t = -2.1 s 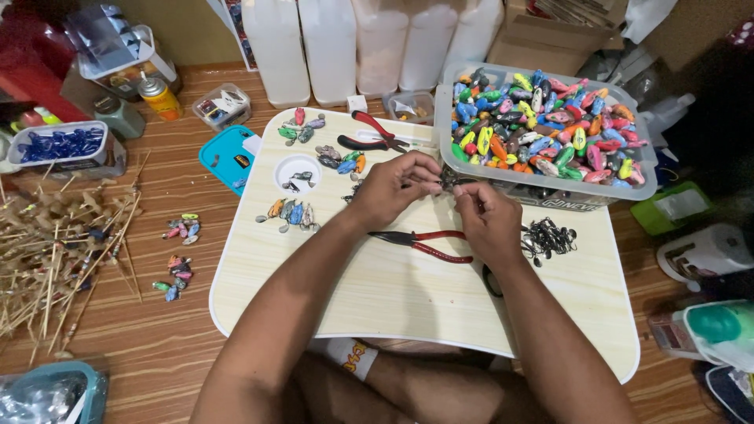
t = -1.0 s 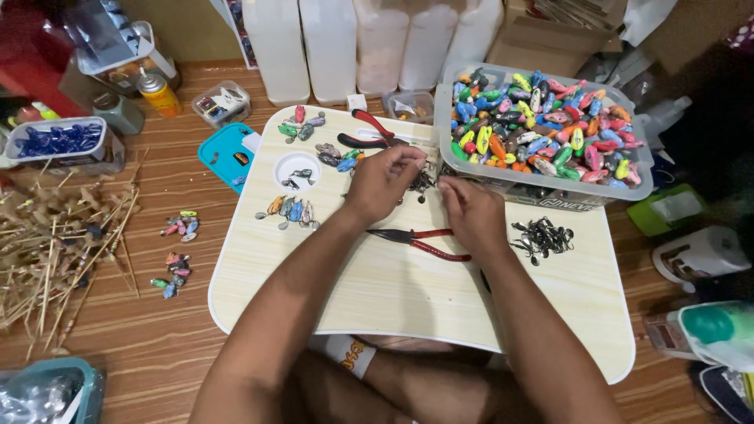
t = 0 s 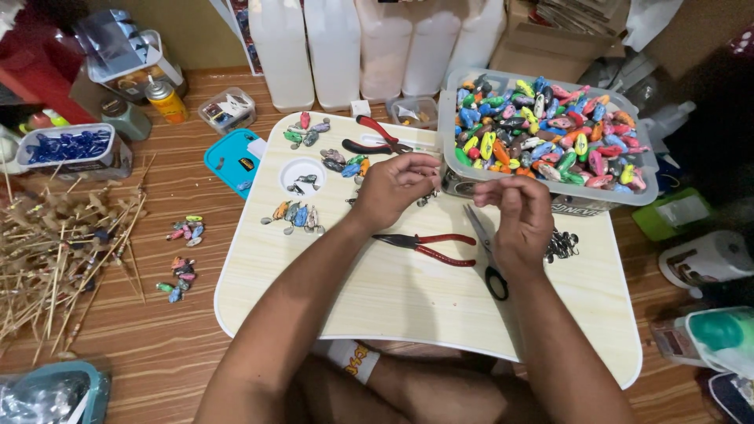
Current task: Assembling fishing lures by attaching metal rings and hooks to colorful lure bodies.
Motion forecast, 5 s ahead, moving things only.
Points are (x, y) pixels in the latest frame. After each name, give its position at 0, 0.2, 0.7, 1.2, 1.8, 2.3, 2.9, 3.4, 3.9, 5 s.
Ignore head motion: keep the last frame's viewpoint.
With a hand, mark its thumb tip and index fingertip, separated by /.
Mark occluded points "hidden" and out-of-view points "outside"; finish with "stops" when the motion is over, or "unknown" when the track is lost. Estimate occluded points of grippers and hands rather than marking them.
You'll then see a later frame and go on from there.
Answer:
thin metal wire with swivel and spinner blade: (455, 186) (458, 188) (450, 188) (453, 206) (457, 194) (449, 203) (453, 198) (435, 183) (413, 162) (416, 146)
left hand: (438, 183)/(438, 160) (437, 183)/(441, 166) (434, 178)/(444, 166) (450, 211)/(458, 167) (444, 190)/(447, 193) (444, 200)/(447, 201) (450, 202)/(452, 198) (435, 186)/(433, 189) (393, 152)/(399, 155) (386, 145)/(394, 144)
right hand: (516, 189)/(504, 180) (526, 198)/(509, 193) (509, 204)/(493, 200) (462, 204)/(453, 201) (466, 197)/(465, 188) (455, 208)/(454, 200) (463, 199)/(464, 190) (497, 184)/(506, 183) (493, 187)/(505, 177) (482, 188)/(492, 174)

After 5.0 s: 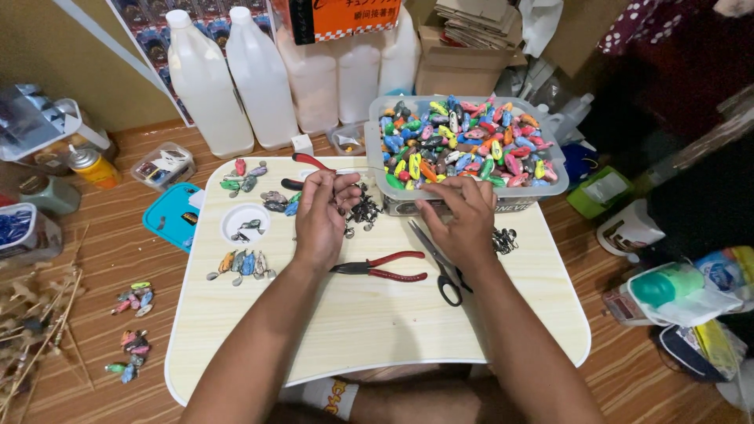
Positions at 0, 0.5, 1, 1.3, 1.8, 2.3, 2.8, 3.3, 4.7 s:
thin metal wire with swivel and spinner blade: (351, 173) (352, 172) (354, 168) (362, 165) (371, 183) (362, 183) (354, 182) (362, 198) (365, 198)
left hand: (322, 178)/(330, 175) (328, 179)/(334, 177) (342, 182)/(345, 171) (334, 188)/(358, 166) (329, 199)/(373, 153) (319, 198)/(357, 150) (308, 195)/(347, 148) (376, 203)/(364, 166) (382, 208)/(370, 175)
right hand: (419, 201)/(424, 188) (418, 200)/(424, 187) (418, 200)/(424, 186) (415, 200)/(421, 187) (365, 286)/(350, 250) (364, 292)/(349, 249) (365, 292)/(352, 247) (436, 198)/(436, 184) (465, 178)/(470, 156)

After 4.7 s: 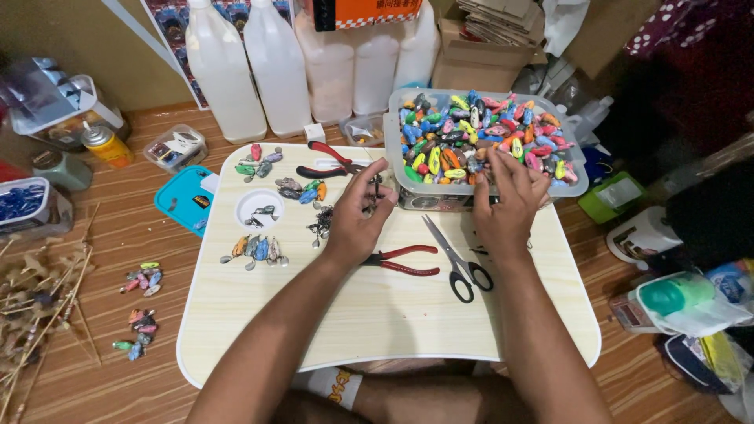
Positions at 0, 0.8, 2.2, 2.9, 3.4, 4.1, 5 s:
right hand: (479, 173)/(486, 150) (461, 175)/(461, 165) (442, 178)/(438, 166) (448, 169)/(449, 156) (460, 167)/(460, 143) (446, 182)/(448, 178) (514, 166)/(510, 157)

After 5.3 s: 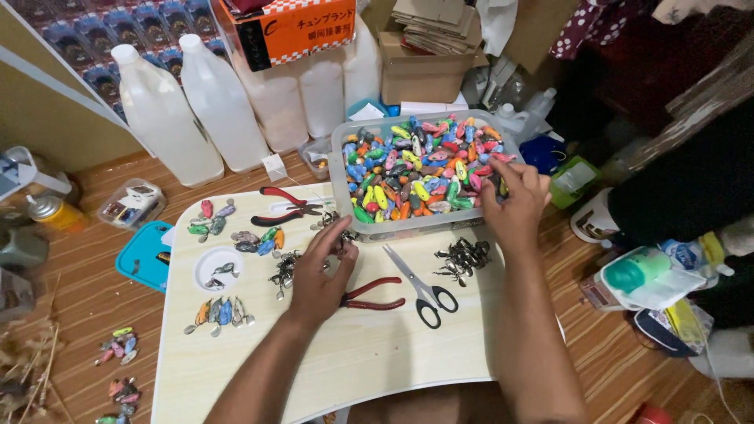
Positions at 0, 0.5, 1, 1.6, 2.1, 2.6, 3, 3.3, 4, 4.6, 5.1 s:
thin metal wire with swivel and spinner blade: hidden hidden hidden hidden hidden (371, 248) (373, 240) (384, 243) (428, 215) (412, 211) (382, 229)
pink lure body: hidden (455, 181) (428, 195) (360, 234) (377, 257) (185, 299) (182, 315) stops
left hand: (353, 252)/(348, 219) (361, 256)/(358, 224) (360, 252)/(356, 221) (363, 244)/(360, 229) (374, 268)/(377, 252) (186, 302)/(190, 288) (175, 315)/(182, 307) (174, 313)/(185, 309) (187, 272)/(195, 267) (367, 234)/(363, 206) (379, 250)/(376, 216)
right hand: (485, 182)/(488, 163) (454, 188)/(460, 184) (425, 202)/(444, 193) (365, 247)/(379, 213) (381, 231)/(368, 220) (374, 227)/(369, 217) (376, 223)/(373, 212) (387, 212)/(383, 209) (429, 187)/(426, 176) (422, 196)/(410, 189) (389, 226)/(381, 216)

